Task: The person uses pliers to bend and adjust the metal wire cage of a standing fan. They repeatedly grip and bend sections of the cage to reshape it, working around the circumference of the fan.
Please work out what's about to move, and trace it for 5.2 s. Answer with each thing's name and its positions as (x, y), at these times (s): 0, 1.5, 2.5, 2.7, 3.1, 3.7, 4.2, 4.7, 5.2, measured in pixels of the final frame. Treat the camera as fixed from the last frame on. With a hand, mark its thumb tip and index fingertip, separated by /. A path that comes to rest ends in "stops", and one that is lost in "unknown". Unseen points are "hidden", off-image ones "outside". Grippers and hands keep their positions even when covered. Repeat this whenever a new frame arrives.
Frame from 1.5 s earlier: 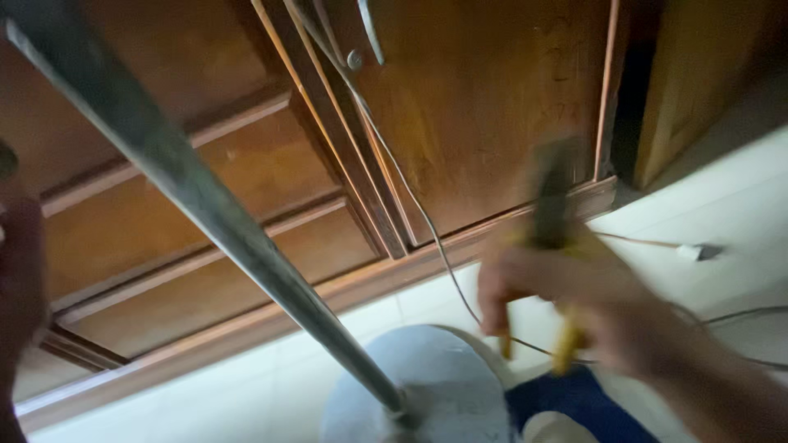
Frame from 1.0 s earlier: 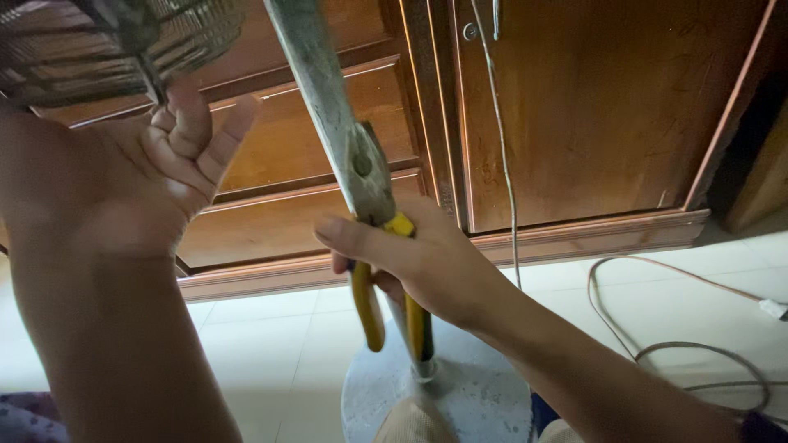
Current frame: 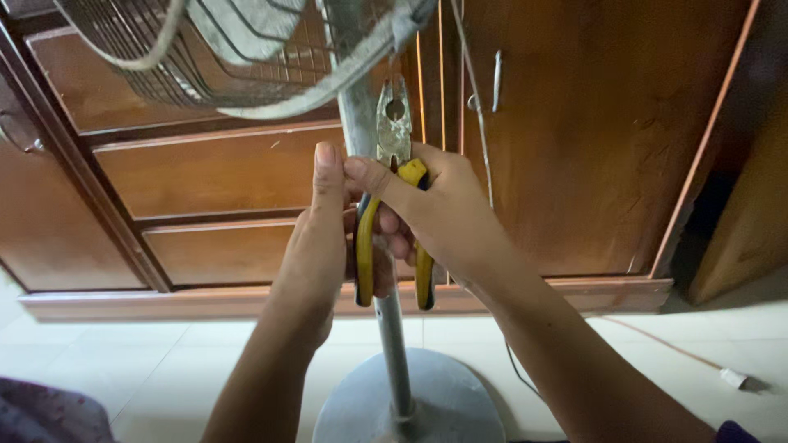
yellow and black pliers: (394, 178) (481, 175) (434, 151) (408, 158) (382, 175) (391, 179) (394, 183) (396, 175) (392, 171)
standing fan head with wire cage: (246, 43) (274, 16) (258, 0) (244, 11) (225, 30) (230, 44) (229, 44) (237, 49) (246, 62)
left hand: (313, 155)/(385, 225) (357, 108)/(371, 141) (178, 16)/(316, 77) (144, 24)/(297, 93) (110, 45)/(276, 116) (123, 72)/(277, 90) (126, 64)/(268, 114) (136, 77)/(295, 86) (132, 71)/(302, 101)
right hand: (355, 165)/(369, 194) (468, 223)/(434, 169) (425, 223)/(365, 145) (403, 228)/(343, 152) (377, 227)/(333, 173) (403, 255)/(339, 192) (417, 256)/(342, 211) (383, 235)/(352, 202) (378, 230)/(370, 218)

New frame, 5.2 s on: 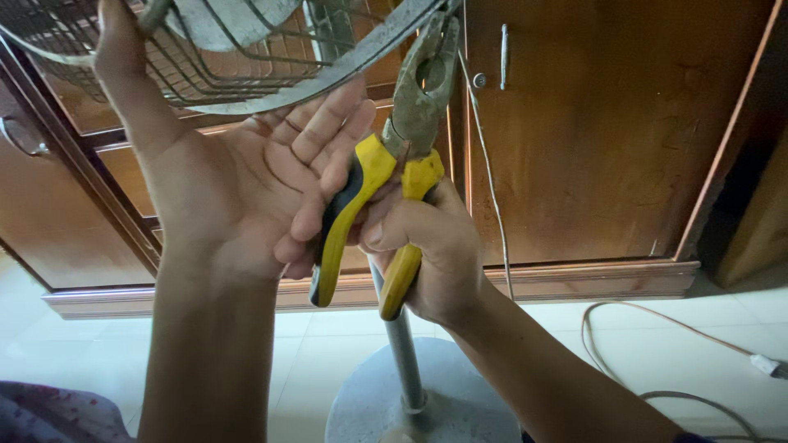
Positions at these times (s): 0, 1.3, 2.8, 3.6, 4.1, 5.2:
yellow and black pliers: (400, 160) (438, 177) (426, 177) (486, 163) (714, 148) (461, 376)
standing fan head with wire cage: (234, 39) (253, 49) (243, 32) (262, 29) (130, 56) (227, 63)
left hand: (93, 54)/(300, 81) (91, 81)/(295, 45) (46, 54)/(293, 49) (99, 37)/(328, 49) outside/(188, 67) (87, 43)/(288, 59)
right hand: (385, 225)/(377, 212) (426, 265)/(381, 219) (366, 205)/(356, 227) (442, 189)/(421, 212) (641, 141)/(614, 179) (448, 386)/(444, 372)

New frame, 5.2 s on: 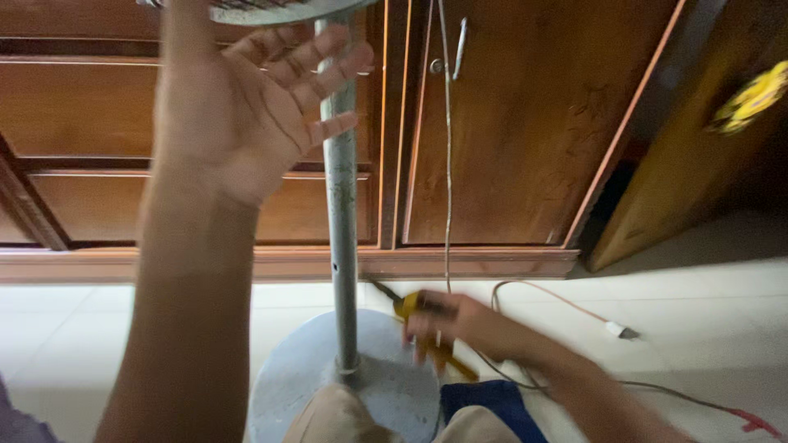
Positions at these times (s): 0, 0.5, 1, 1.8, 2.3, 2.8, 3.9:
yellow and black pliers: (419, 317) (452, 192) (415, 179) (379, 116) (386, 97) (383, 86) (368, 108)
standing fan head with wire cage: (259, 7) (340, 3) (401, 1) outside outside outside outside
left hand: outside/(308, 17) (436, 140)/(466, 140) (410, 106)/(406, 130) outside/(371, 14) outside outside (312, 4)/outside
right hand: (410, 324)/(403, 318) (429, 199)/(436, 161) outside outside outside outside outside

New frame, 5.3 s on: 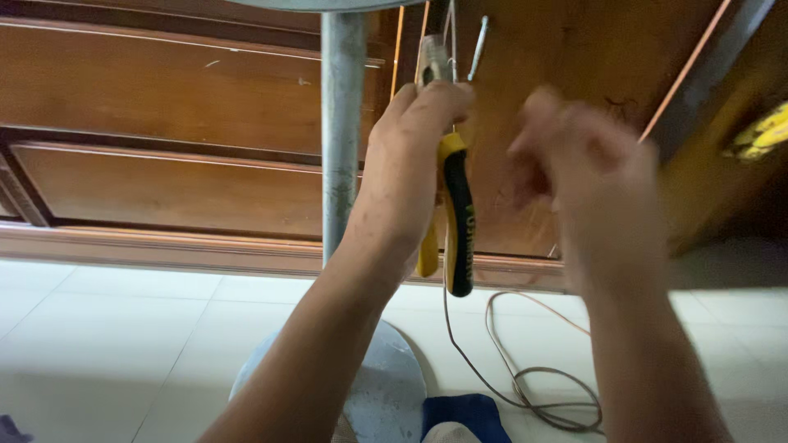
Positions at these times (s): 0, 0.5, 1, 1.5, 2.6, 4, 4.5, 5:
yellow and black pliers: (441, 160) (515, 133) (512, 129) (513, 131) (491, 135) (459, 128) (534, 155) (430, 144)
standing fan head with wire cage: (326, 4) (326, 4) (326, 4) (326, 4) outside outside outside outside
left hand: (453, 90)/(468, 113) (503, 113)/(484, 165) (523, 116)/(486, 190) (535, 108)/(470, 163) outside/(397, 11) outside outside (411, 147)/(395, 174)
right hand: (534, 116)/(511, 143) (532, 147)/(493, 172) (553, 134)/(498, 179) (565, 136)/(486, 176) (502, 142)/(434, 136) (448, 146)/(413, 166) (484, 198)/(480, 170) (414, 151)/(412, 154)

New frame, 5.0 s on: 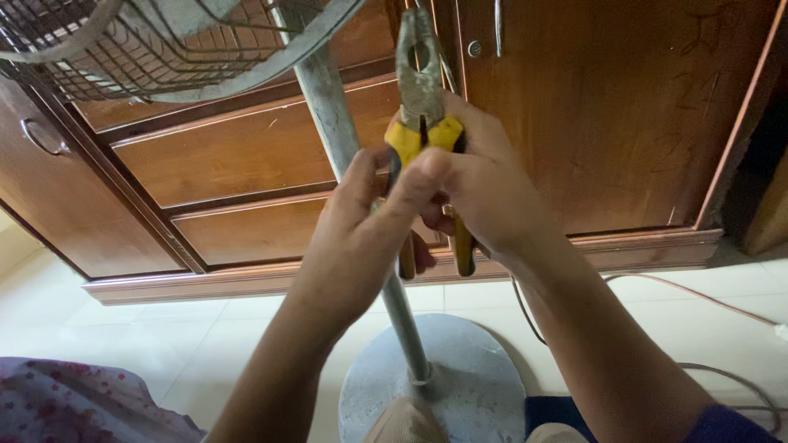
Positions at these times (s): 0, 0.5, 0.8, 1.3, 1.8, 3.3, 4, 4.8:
yellow and black pliers: (425, 141) (447, 142) (465, 125) (450, 118) (454, 109) (464, 135) (459, 138) (470, 126)
standing fan head with wire cage: (166, 37) (166, 37) (166, 37) (166, 37) (166, 37) (212, 71) (235, 46) (225, 47)
left hand: (398, 151)/(412, 176) (453, 157)/(451, 169) (463, 139)/(454, 139) (449, 118)/(449, 141) (456, 96)/(437, 111) (429, 3)/(478, 21) (414, 8)/(439, 29) outside/(450, 35)
right hand: (404, 153)/(405, 157) (442, 177)/(429, 143) (472, 200)/(451, 149) (468, 191)/(454, 172) (484, 190)/(448, 161) (493, 209)/(396, 154) (495, 228)/(360, 180) (498, 214)/(404, 170)

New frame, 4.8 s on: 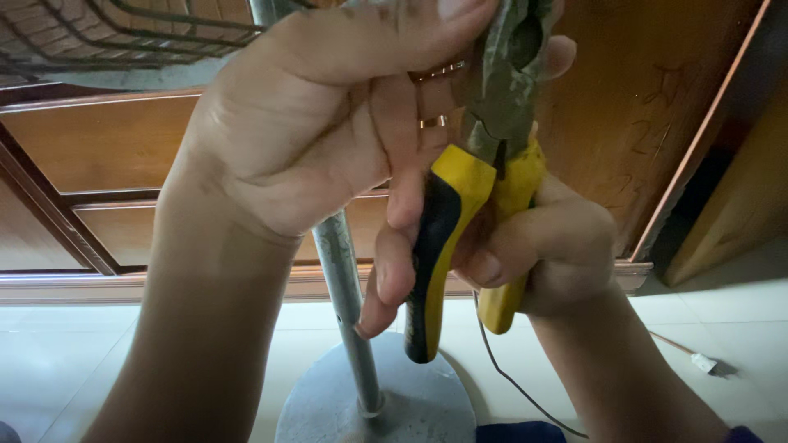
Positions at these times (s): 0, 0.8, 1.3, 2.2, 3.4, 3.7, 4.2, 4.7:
yellow and black pliers: (486, 172) (487, 198) (467, 182) (416, 174) (461, 190) (569, 295) (406, 268) (332, 181)
standing fan head with wire cage: (160, 34) (162, 46) (190, 20) outside outside outside outside outside
left hand: (443, 7)/(474, 61) outside (206, 26)/outside outside/(185, 1) outside/(205, 32) outside/(160, 60) outside/(72, 44) outside/(167, 19)
right hand: (512, 279)/(402, 219) (521, 217)/(464, 236) (486, 133)/(424, 216) (409, 200)/(345, 227) (462, 224)/(414, 253) (514, 199)/(483, 215) (380, 281)/(357, 312) (320, 126)/(198, 69)

